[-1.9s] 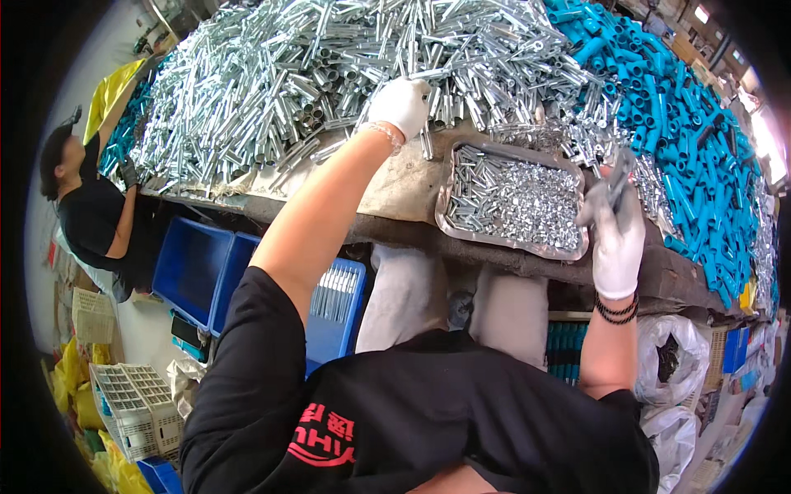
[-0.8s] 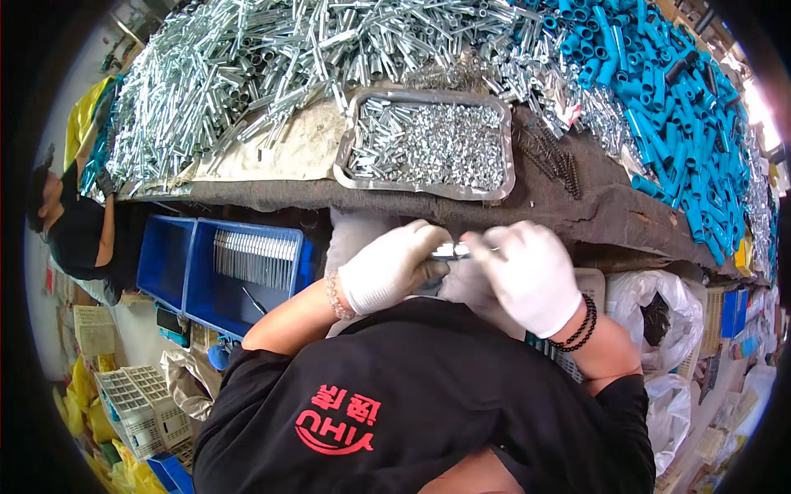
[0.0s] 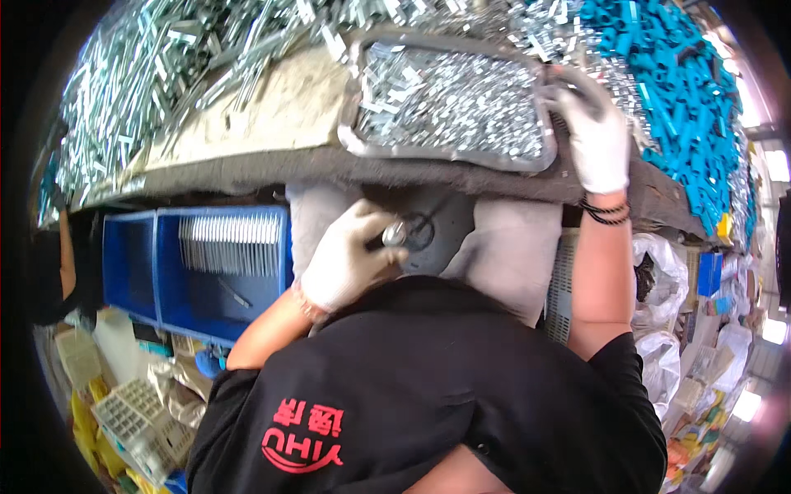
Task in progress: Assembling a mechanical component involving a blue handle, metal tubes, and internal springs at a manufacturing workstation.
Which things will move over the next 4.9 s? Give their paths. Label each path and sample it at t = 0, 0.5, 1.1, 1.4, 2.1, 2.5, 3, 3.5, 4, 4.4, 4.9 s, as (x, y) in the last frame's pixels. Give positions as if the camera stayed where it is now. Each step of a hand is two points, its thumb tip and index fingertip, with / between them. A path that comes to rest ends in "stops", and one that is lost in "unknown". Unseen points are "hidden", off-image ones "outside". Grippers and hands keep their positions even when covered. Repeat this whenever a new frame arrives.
slotted silver metal tube: (394, 233) (395, 221) (414, 224) (423, 234) (427, 237) (425, 237) (430, 238) (375, 276) (214, 251) (178, 229) (180, 231)
dark steel barrel: (376, 242) (374, 237) (392, 234) (395, 235) (404, 237) (404, 242) (383, 254) (343, 301) hidden hidden hidden
thin coil spring: (560, 99) (484, 227) (471, 239) (445, 256) (434, 275) (455, 246) (476, 217) hidden hidden hidden hidden
left hand: (404, 257)/(401, 232) (401, 250)/(396, 224) (418, 246)/(413, 216) (413, 254)/(418, 222) (416, 252)/(419, 224) (418, 248)/(417, 224) (364, 247)/(367, 245) (356, 285)/(350, 277) (229, 265)/(237, 255) (197, 235)/(193, 234) (196, 240)/(195, 238)
right hand: (561, 97)/(556, 74) (498, 238)/(501, 209) (478, 260)/(471, 218) (449, 265)/(438, 242) (455, 262)/(452, 245) (444, 260)/(446, 241) (492, 196)/(498, 202) (387, 264)/(385, 250) (361, 240)/(358, 193) (423, 225)/(410, 206) (452, 224)/(446, 211)

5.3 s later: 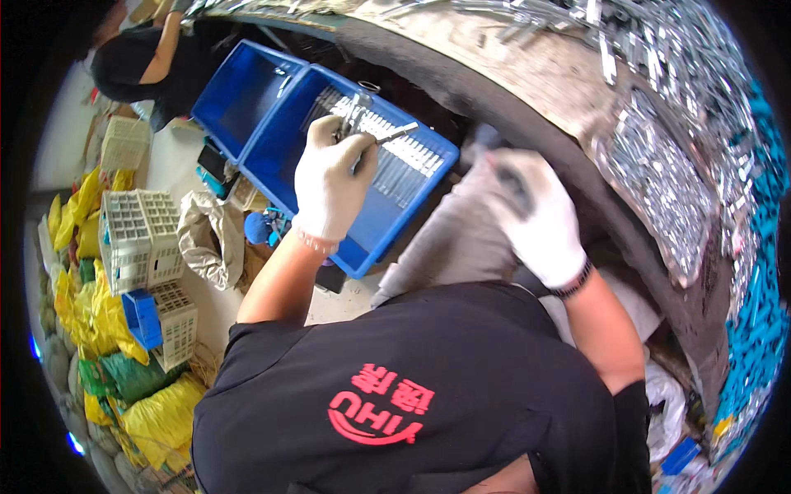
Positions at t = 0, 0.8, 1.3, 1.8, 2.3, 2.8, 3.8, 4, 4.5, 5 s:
slotted silver metal tube: (352, 116) (586, 266) (573, 280) (539, 257) (557, 303) (559, 303) (573, 298) (563, 292) (577, 280) (557, 267)
dark steel barrel: hidden hidden hidden (505, 257) (524, 296) (531, 296) (551, 295) (539, 287) (537, 284) (502, 274)
steel piston rod: (393, 133) (570, 289) (562, 305) (630, 324) (601, 315) (590, 314) (589, 298) hidden hidden hidden
left hand: (371, 149)/(370, 138) (545, 288)/(542, 278) (537, 311)/(547, 303) (513, 273)/(520, 249) (532, 301)/(544, 278) (537, 307)/(536, 293) (550, 304)/(550, 293) (540, 292)/(543, 281) (549, 283)/(553, 273) (531, 259)/(526, 261)
right hand: (492, 201)/(499, 164) (564, 289)/(566, 268) (555, 313)/(559, 301) (617, 316)/(621, 314) (588, 317)/(598, 311) (597, 310)/(587, 311) (597, 309)/(602, 296) (711, 315)/(705, 317) (761, 201)/(765, 205) (649, 328)/(659, 315)

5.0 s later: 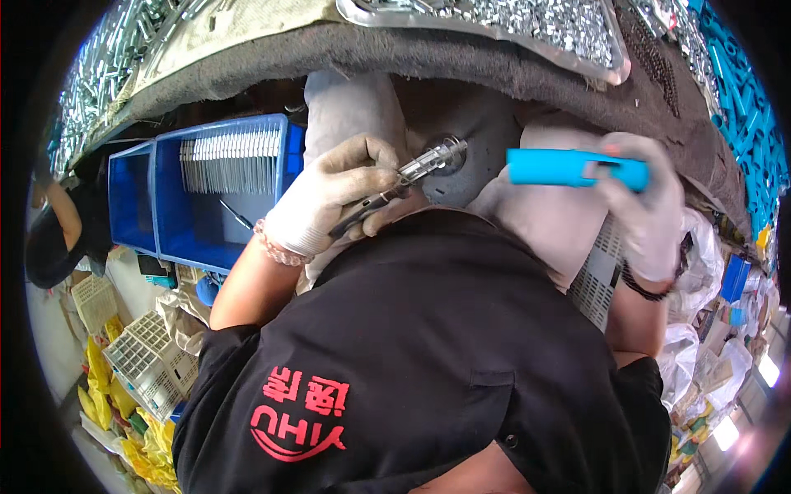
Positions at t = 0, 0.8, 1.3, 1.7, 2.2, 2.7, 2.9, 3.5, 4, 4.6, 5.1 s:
dark steel barrel: (365, 209) (393, 230) (350, 211) (330, 207) (335, 216) (352, 223) (352, 224) (375, 219) (397, 199) (434, 166) (401, 177)
blue slotted plastic sleeve: (576, 169) (474, 206) (435, 158) (397, 116) (404, 142) (424, 159) (422, 165) (444, 165) (459, 144) (493, 34) (483, 70)
small steel pin: hidden hidden hidden outside (427, 130) (452, 154) (442, 163) hidden hidden hidden hidden
small metal stud: hidden hidden hidden hidden hidden hidden hidden hidden (559, 32) (513, 51) (492, 101)
left hand: (387, 173)/(388, 176) (415, 182)/(423, 191) (420, 143)/(442, 134) (368, 129)/(416, 126) (380, 146)/(416, 147) (406, 159)/(431, 174) (410, 163)/(428, 183) (423, 179)/(450, 160) (425, 191)/(426, 84) (493, 56)/(479, 27) (473, 130)/(454, 56)
right hand: (611, 171)/(616, 147) (495, 203)/(496, 179) (464, 149)/(459, 125) (432, 4)/outside (458, 118)/(459, 104) (476, 142)/(479, 132) (460, 148)/(466, 140) (455, 180)/(467, 144) (579, 41)/(572, 21) (525, 67)/(536, 51) (485, 113)/(504, 96)

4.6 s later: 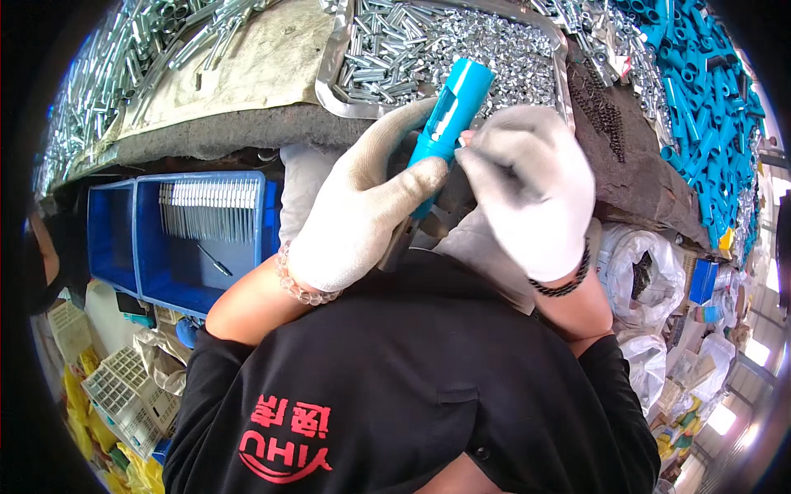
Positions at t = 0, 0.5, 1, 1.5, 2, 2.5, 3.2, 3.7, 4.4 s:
dark steel barrel: (397, 245) (371, 254) (347, 262) (355, 263) (354, 283) (324, 193) (241, 108) (216, 102) (334, 289)
blue slotted plastic sleeve: (445, 127) (436, 159) (369, 159) (388, 146) (401, 180) (285, 73) (241, 32) (226, 35) (387, 183)
small metal stud: (461, 142) (443, 186) hidden hidden hidden hidden hidden hidden hidden
small metal stud: hidden hidden (480, 88) (414, 159) hidden hidden hidden hidden hidden
left hand: (442, 160)/(434, 112) (427, 214)/(412, 143) (351, 143)/(388, 161) (340, 125)/(419, 142) (348, 154)/(438, 177) (250, 68)/(322, 70) (223, 32)/(255, 32) (204, 36)/(251, 35) (367, 179)/(389, 192)
right hand: (471, 153)/(479, 144) (436, 198)/(452, 181) (495, 98)/(491, 85) (431, 167)/(436, 155) (407, 197)/(421, 196) (314, 222)/(342, 213) unknown

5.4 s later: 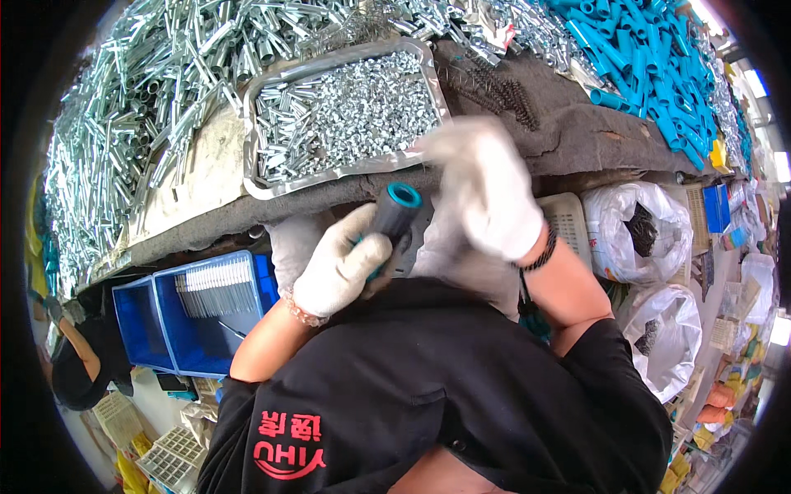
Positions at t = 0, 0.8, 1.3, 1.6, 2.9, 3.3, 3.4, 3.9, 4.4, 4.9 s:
blue slotted plastic sleeve: (389, 226) (371, 209) (380, 246) (374, 237) (296, 233) (323, 316) (319, 320) (305, 316) (312, 322) (325, 300)
black ribbed grip sleeve: (393, 217) (374, 202) (390, 241) (378, 233) (309, 203) (343, 300) (339, 304) (327, 300) (339, 306) (351, 282)
black coil spring: (525, 116) (518, 109) (431, 217) (415, 212) hidden (351, 312) (347, 315) (332, 300) (351, 312) hidden
blue pistol-grip handle: hidden hidden hidden hidden outside (412, 250) (405, 269) (390, 268) (395, 287) (448, 263)
left hand: (380, 240)/(399, 233) (380, 222)/(378, 207) (399, 273)/(389, 226) (394, 269)/(376, 223) (325, 236)/(311, 182) (353, 335)/(343, 268) (351, 338)/(342, 276) (332, 335)/(332, 280) (334, 342)/(348, 289) (362, 309)/(341, 257)
right hand: (447, 165)/(441, 139) (529, 99)/(536, 103) (451, 218)/(440, 200) (495, 151)/(486, 152) (544, 20)/outside (434, 286)/(405, 239) (428, 296)/(396, 255) (416, 297)/(387, 260) (408, 294)/(380, 272) (390, 228)/(389, 219)

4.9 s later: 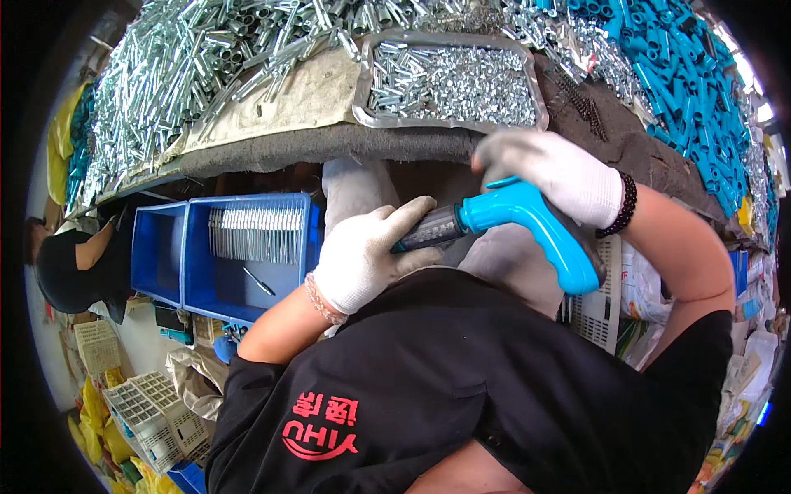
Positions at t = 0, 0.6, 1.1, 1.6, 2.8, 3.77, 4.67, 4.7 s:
dark steel barrel: hidden hidden hidden hidden (374, 251) (357, 226) (411, 215) (413, 219)
blue slotted plastic sleeve: (398, 242) (383, 260) (362, 241) (368, 254) (327, 258) (314, 240) (355, 224) (356, 229)
black ribbed grip sleeve: (430, 228) (411, 247) (386, 228) (391, 244) (281, 266) (278, 254) (308, 232) (309, 237)
blue pistol-grip handle: (534, 220) (499, 207) (466, 190) (474, 212) (231, 291) (242, 284) (265, 259) (264, 264)
crumpled white and red scrap: (577, 52) (577, 52) (577, 52) (577, 52) (587, 43) (675, 136) stops
steel nozzle piece: hidden hidden hidden hidden hidden (603, 66) (467, 210) (468, 215)
left hand: (432, 260)/(427, 202) (424, 279)/(428, 222) (407, 268)/(420, 223) (416, 283)/(434, 235) (309, 262)/(330, 235) (314, 245)/(324, 218) (356, 220)/(377, 196) (359, 226)/(377, 201)
right hand: (501, 168)/(491, 169) (582, 225)/(546, 215) (551, 242)/(532, 194) (573, 262)/(546, 233) (612, 46)/(608, 40) (604, 67)/(603, 58) (460, 228)/(464, 206) (459, 232)/(464, 209)

